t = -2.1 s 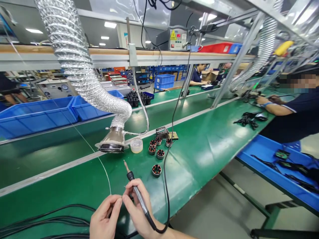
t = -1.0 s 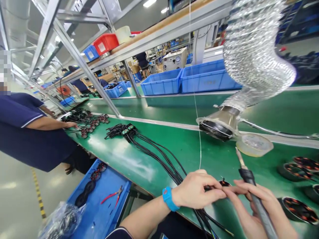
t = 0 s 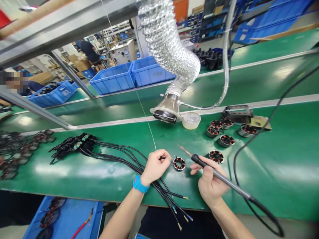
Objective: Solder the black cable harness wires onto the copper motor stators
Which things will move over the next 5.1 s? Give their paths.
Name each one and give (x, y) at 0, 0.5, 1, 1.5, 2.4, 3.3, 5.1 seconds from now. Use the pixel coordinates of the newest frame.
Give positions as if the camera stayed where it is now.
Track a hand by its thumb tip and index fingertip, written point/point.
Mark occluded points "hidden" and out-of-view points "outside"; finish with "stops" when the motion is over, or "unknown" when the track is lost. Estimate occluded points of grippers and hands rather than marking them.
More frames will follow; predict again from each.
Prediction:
soldering iron: (215, 173) (215, 175) (213, 175) (213, 176) (215, 175) (190, 165) (189, 164)
right hand: (205, 164)/(201, 157) (204, 166)/(197, 163) (202, 166)/(195, 163) (201, 165)/(194, 163) (206, 166)/(198, 163) (176, 157)/(177, 146) (174, 157)/(178, 148)

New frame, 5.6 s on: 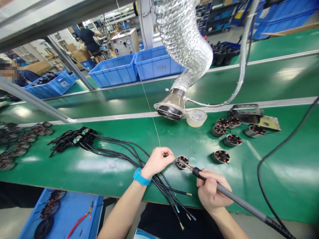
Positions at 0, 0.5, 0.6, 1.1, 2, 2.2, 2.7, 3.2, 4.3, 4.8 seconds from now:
soldering iron: (219, 187) (220, 187) (219, 187) (224, 186) (194, 171) (190, 174) (195, 176) (199, 178) (205, 177) (225, 203)
left hand: (173, 158)/(174, 161) (174, 159)/(175, 161) (174, 159)/(175, 161) (175, 159)/(175, 161) (178, 158)/(176, 163) (177, 160)/(176, 163) (181, 163)/(177, 166) stops
right hand: (207, 175)/(200, 174) (206, 175)/(200, 174) (206, 174)/(200, 173) (213, 173)/(205, 173) (184, 161)/(182, 153) (184, 162)/(178, 155) (185, 166)/(183, 160) (187, 168)/(187, 162) (193, 167)/(195, 161) (211, 189)/(204, 186)

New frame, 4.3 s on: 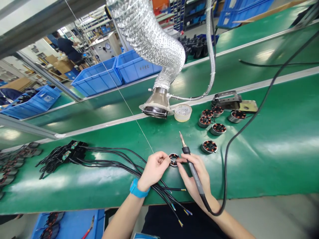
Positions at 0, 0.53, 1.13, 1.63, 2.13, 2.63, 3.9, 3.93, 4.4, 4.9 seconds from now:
soldering iron: (193, 170) (214, 192) (213, 191) (208, 181) (183, 165) (192, 165) (196, 166) (195, 166) (193, 167) (195, 169)
copper-wound motor stator: (173, 160) (174, 160) (174, 160) (174, 160) (175, 160) (182, 160) (184, 161) (184, 160) (181, 162) (185, 164)
left hand: (171, 158)/(169, 163) (171, 158)/(168, 163) (171, 158)/(168, 163) (170, 159)/(169, 164) (168, 159)/(167, 163) (167, 159)/(166, 163) (180, 157)/(171, 160) (179, 157)/(170, 160) (181, 159)/(168, 164) (183, 161)/(176, 165)
right hand: (182, 162)/(182, 156) (201, 180)/(194, 179) (200, 180)/(194, 178) (194, 169)/(189, 164) (175, 163)/(173, 150) (180, 162)/(182, 151) (181, 162)/(183, 150) (181, 162)/(183, 151) (182, 165)/(183, 152) (183, 169)/(184, 154)

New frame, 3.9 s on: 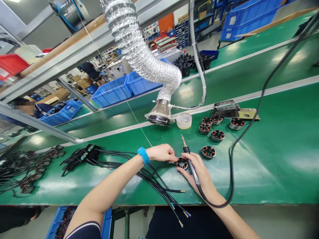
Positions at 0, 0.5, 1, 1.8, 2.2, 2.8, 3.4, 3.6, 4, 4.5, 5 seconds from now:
soldering iron: (192, 169) (191, 170) (193, 172) (179, 163) (183, 169) (185, 162) (183, 160) (180, 160) (182, 163) (182, 165) (187, 165)
copper-wound motor stator: (182, 163) (181, 165) (185, 167) hidden hidden hidden hidden hidden (175, 162) (176, 164) (179, 166)
black cable harness: (125, 154) (124, 153) (126, 156) hidden hidden hidden hidden hidden (115, 155) (115, 156) (118, 160)
left hand: (179, 160)/(171, 163) (179, 162)/(168, 166) (181, 163)/(175, 168) unknown
right hand: (180, 165)/(182, 154) (181, 168)/(181, 156) (183, 172)/(182, 157) (174, 169)/(171, 157) (176, 169)/(171, 159) (179, 160)/(174, 155) (176, 158)/(173, 154) (176, 159)/(172, 156) (176, 160)/(171, 155) (176, 160)/(171, 156) (181, 161)/(175, 156)

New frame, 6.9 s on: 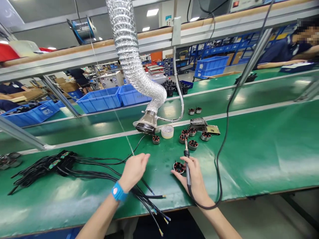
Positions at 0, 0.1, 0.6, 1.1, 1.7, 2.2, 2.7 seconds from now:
soldering iron: (188, 171) (182, 173) (180, 174) (179, 173) (179, 174) (178, 175) (175, 170)
copper-wound motor stator: (179, 168) (173, 170) (169, 170) (169, 171) (169, 170) (168, 170) (165, 168)
left hand: (148, 155)/(144, 164) (161, 158)/(155, 167) (167, 158)/(163, 166) (167, 163)/(161, 172) (169, 173)/(164, 179) (165, 165)/(162, 177) (154, 183)/(153, 184)
right hand: (176, 168)/(181, 158) (170, 171)/(176, 160) (168, 172)/(171, 162) (167, 172)/(170, 162) (168, 172)/(170, 162) (167, 173)/(168, 164) (164, 169)/(165, 160)

